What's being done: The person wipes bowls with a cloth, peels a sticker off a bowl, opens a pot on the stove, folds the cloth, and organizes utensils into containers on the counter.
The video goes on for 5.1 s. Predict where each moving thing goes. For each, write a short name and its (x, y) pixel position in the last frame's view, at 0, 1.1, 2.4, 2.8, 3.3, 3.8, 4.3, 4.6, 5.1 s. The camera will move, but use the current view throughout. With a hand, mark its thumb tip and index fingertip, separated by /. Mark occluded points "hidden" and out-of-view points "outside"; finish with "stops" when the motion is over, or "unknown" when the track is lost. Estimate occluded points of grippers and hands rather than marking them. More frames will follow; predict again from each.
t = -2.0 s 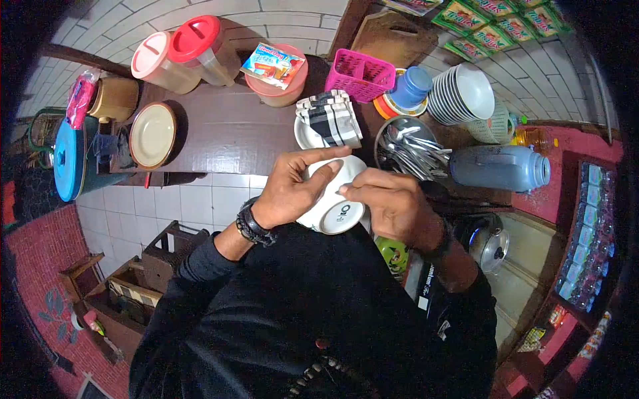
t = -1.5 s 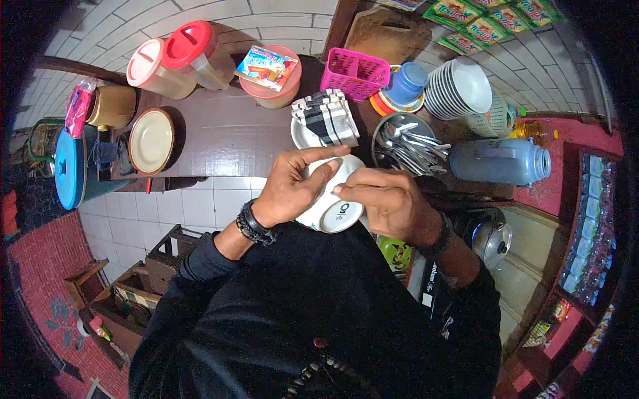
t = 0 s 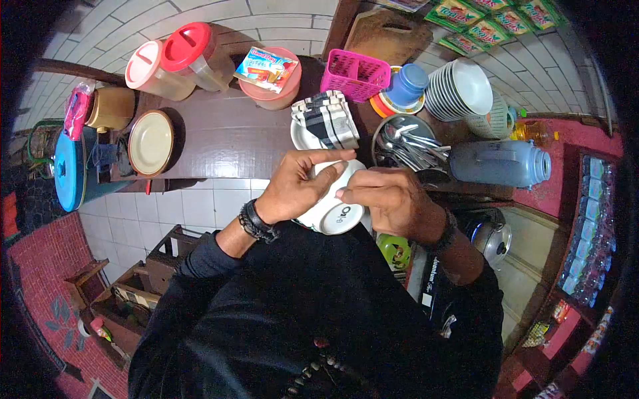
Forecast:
white ceramic bowl with OK logo: (334, 198) (333, 197) (330, 193) (330, 189) (333, 194) (333, 197) (335, 195) (329, 174) (340, 159)
left hand: (336, 168)/(350, 158) (340, 164)/(352, 154) (339, 160)/(350, 154) (338, 161)/(349, 156) (336, 160)/(349, 152) (340, 159)/(352, 152) (340, 158)/(354, 148) (319, 145)/(331, 130) (298, 143)/(301, 109)
right hand: (367, 200)/(347, 193) (368, 201)/(345, 195) (368, 184)/(350, 183) (369, 185)/(350, 182) (364, 190)/(343, 183) (356, 202)/(340, 191) (366, 191)/(342, 188) (387, 166)/(375, 148) (381, 144)/(375, 144)

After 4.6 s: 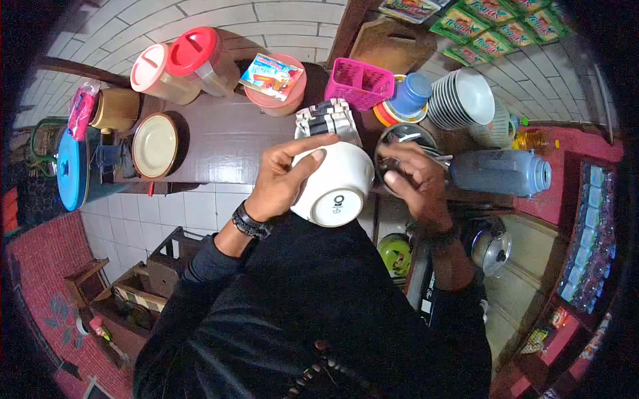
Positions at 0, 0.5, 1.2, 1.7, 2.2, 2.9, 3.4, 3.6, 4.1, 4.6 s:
white ceramic bowl with OK logo: (333, 184) (344, 170) (319, 165) (278, 148) (279, 151) (304, 163) (301, 159) (289, 170) (281, 132) (318, 145)
black and white checkered cloth: (326, 120) (326, 120) (326, 120) (326, 120) (329, 123) (317, 102) (298, 107) (294, 119) (325, 121) (387, 145)
left hand: (324, 156)/(335, 140) (303, 154)/(307, 119) (296, 140)/(304, 128) (248, 130)/(252, 118) (243, 132)/(251, 110) (276, 126)/(288, 104) (280, 119)/(274, 81) (267, 113)/(256, 75) (247, 99)/(244, 69) (260, 101)/(273, 76)
right hand: (390, 176)/(378, 159) (384, 155)/(378, 155) (437, 125)/(423, 129) (431, 171)/(438, 169) (331, 144)/(329, 121) (323, 116)/(338, 85) (310, 130)/(309, 96) (304, 146)/(301, 111) (325, 156)/(330, 121) (389, 154)/(373, 126)

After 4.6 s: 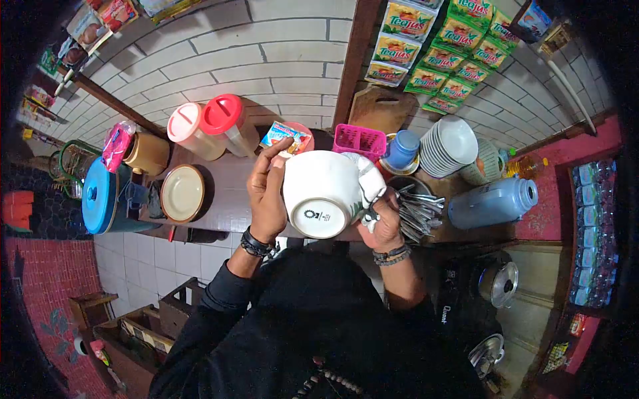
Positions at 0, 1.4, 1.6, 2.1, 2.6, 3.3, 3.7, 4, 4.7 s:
white ceramic bowl with OK logo: (321, 192) (307, 219) (298, 201) (319, 185) (328, 210) (314, 192) (317, 195) (319, 206) (328, 196)
black and white checkered cloth: (368, 186) (348, 208) (329, 219) (318, 215) (330, 175) (342, 170) (336, 172) (334, 178) (340, 163)
left hand: (279, 158)/(288, 141) (291, 181)/(300, 156) (299, 183)/(308, 155) (294, 172)/(302, 153) (308, 180)/(316, 168) (286, 174)/(293, 156) (289, 180)/(295, 163) (296, 184)/(300, 173) (309, 164)/(318, 168)
right hand: (376, 196)/(363, 176) (348, 234)/(350, 211) (339, 247)/(348, 220) (333, 250)/(327, 222) (338, 201)/(347, 152) (339, 185)/(355, 166) (332, 187)/(349, 165) (341, 189)/(349, 170) (349, 180)/(355, 148)

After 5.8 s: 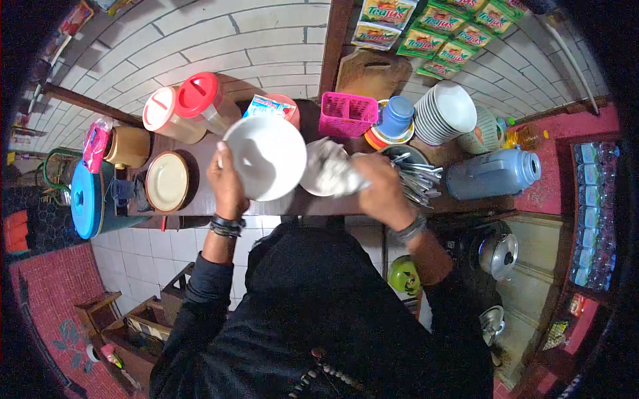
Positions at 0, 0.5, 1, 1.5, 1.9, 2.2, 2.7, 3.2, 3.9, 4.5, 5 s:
white ceramic bowl with OK logo: (263, 158) (257, 160) (422, 129) (466, 107) (456, 108) stops
black and white checkered cloth: (334, 170) (320, 163) stops
left hand: (222, 144)/(241, 144) (210, 145)/(231, 144) (401, 106)/(401, 107) (452, 100)/(442, 78) (441, 107)/(432, 90) (448, 110)/(435, 87) (298, 178)/(304, 146) unknown
right hand: (365, 182)/(349, 166) (321, 187)/(337, 143) (449, 140)/(459, 125) (485, 124)/(495, 117) (474, 125)/(485, 115) (466, 124)/(477, 118) (318, 189)/(322, 174) unknown

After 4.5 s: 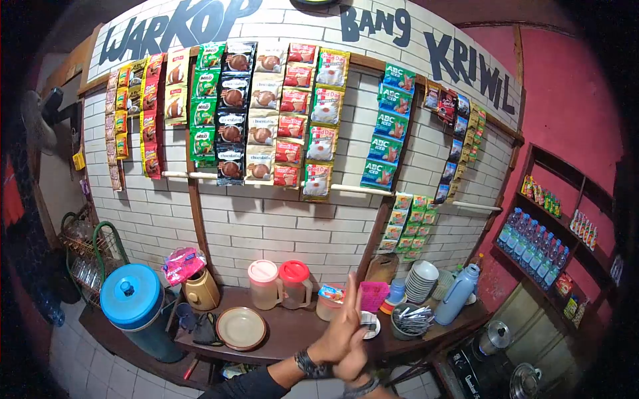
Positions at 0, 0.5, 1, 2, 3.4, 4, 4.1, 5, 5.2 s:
white ceramic bowl: (367, 325) (367, 325) (367, 325) (367, 325) (367, 325) (367, 325) (367, 325) (359, 316) (370, 306)
black and white checkered cloth: (367, 323) (367, 323) (367, 323) (367, 323) (356, 323) (363, 327) (369, 313) (404, 300) (404, 299)
left hand: (358, 315)/(350, 279) (354, 330)/(347, 299) (359, 340)/(352, 312) (357, 331)/(358, 311) (344, 313)/(338, 308) (358, 319)/(347, 305) (359, 320)/(347, 306) (368, 327)/(375, 309) (366, 298)/(366, 291)
right hand: (370, 327)/(355, 301) (365, 334)/(354, 308) (373, 326)/(359, 304) (370, 319)/(362, 301) (358, 329)/(357, 325) (365, 330)/(365, 323) (371, 317)/(373, 314) (409, 297)/(408, 296) (410, 295)/(409, 294)

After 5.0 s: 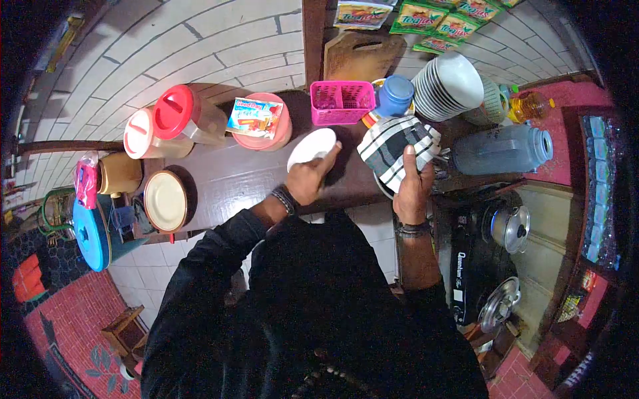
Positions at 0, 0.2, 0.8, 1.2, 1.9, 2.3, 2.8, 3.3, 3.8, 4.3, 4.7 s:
white ceramic bowl: (313, 153) (321, 152) (321, 152) (323, 149) (323, 137) (330, 145) (325, 117) (297, 125) (332, 145) (462, 98) (468, 83)
black and white checkered cloth: (397, 149) (399, 148) (377, 129) (353, 104) (364, 111) (379, 116) (382, 125) (345, 128) (337, 169) stops
left hand: (325, 179)/(339, 146) (306, 145)/(309, 123) (280, 128)/(293, 112) (284, 113)/(299, 99) (283, 121)/(297, 100) (286, 157)/(282, 115) (284, 109)/(295, 82) (251, 111)/(263, 86) (331, 191)/(363, 177) (445, 131)/(465, 114) (448, 102)/(461, 95)
right hand: (409, 149)/(410, 138) (413, 148)/(412, 135) (396, 139)/(372, 117) (357, 117)/(345, 101) (376, 128)/(352, 103) (382, 118)/(359, 106) (381, 131)/(354, 108) (336, 162)/(345, 135) (400, 121)/(361, 109) (485, 110)/(492, 91) (491, 96)/(499, 83)

